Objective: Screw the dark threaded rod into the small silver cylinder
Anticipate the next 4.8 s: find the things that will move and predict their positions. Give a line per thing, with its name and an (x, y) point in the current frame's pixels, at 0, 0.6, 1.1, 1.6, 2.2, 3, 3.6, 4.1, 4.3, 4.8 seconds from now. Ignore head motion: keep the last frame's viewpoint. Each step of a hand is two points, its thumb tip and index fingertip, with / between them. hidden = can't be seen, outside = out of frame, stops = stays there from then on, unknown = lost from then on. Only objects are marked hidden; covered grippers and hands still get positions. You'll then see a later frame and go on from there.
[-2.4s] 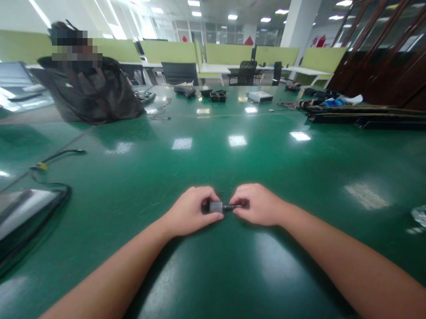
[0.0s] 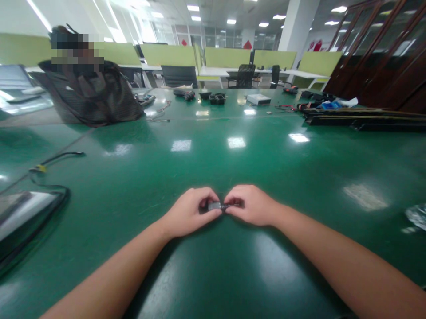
right hand: (227, 211)/(226, 208) (228, 212)/(225, 210) (229, 212)/(227, 211) (232, 212)/(229, 211) (236, 211)/(232, 210) (242, 210)/(238, 208) (250, 206)/(246, 203) (226, 215)/(223, 211) stops

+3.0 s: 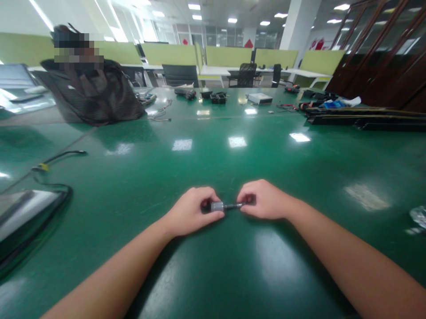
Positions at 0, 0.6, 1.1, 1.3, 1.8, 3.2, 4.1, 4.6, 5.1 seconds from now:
right hand: (243, 209)/(240, 207) (252, 206)/(248, 202) (228, 214)/(225, 210) (229, 213)/(225, 210) (228, 215)/(224, 208) (234, 212)/(229, 211) (236, 212)/(232, 210) (240, 211)/(236, 209) (243, 210)/(238, 209)

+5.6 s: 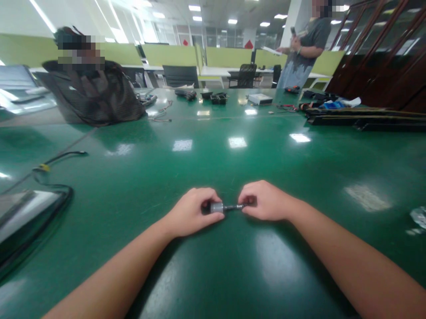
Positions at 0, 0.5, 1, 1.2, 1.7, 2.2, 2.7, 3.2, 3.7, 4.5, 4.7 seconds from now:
right hand: (247, 210)/(242, 209) (251, 208)/(246, 208) (233, 210)/(230, 207) (228, 208)/(228, 204) (229, 212)/(225, 209) (233, 212)/(227, 210) (236, 210)/(229, 210) (237, 210)/(231, 210) (237, 212)/(232, 210) (240, 210)/(235, 209) (241, 210)/(236, 210)

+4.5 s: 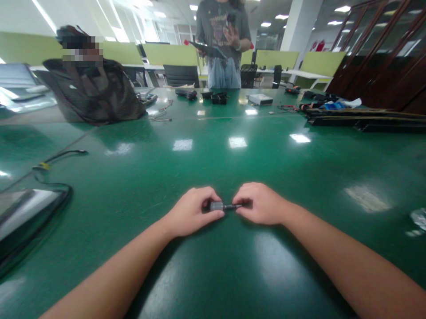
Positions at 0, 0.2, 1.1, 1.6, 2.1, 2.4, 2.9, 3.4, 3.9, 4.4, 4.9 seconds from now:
right hand: (239, 210)/(234, 210) (240, 210)/(235, 210) (245, 207)/(241, 207) (248, 207)/(244, 206) (233, 208)/(229, 206) (230, 210)/(226, 206) (229, 210)/(226, 208) (228, 211)/(224, 209) (230, 210)/(225, 210) (232, 210)/(227, 210) (233, 212)/(229, 210)

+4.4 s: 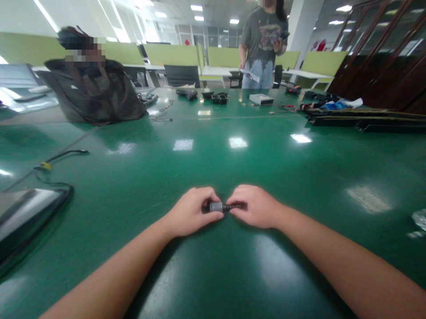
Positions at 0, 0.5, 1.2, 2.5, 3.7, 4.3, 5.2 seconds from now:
right hand: (232, 211)/(227, 210) (233, 212)/(229, 210) (233, 212)/(232, 210) (240, 210)/(238, 208) (230, 212)/(225, 209) stops

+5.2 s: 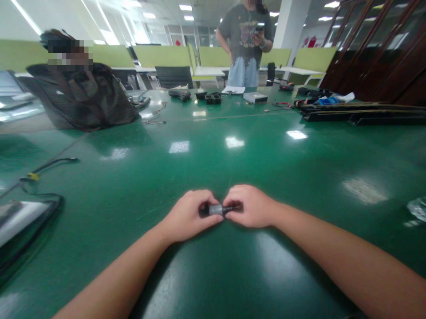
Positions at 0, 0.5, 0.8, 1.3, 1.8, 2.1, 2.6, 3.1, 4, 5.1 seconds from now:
right hand: (229, 215)/(226, 212) (229, 214)/(226, 212) (230, 215)/(227, 213) (229, 214)/(226, 212) (231, 214)/(228, 213) (231, 215)/(229, 213) (230, 216)/(230, 213) (232, 215)/(231, 212) (237, 214)/(237, 211) (249, 210)/(248, 207)

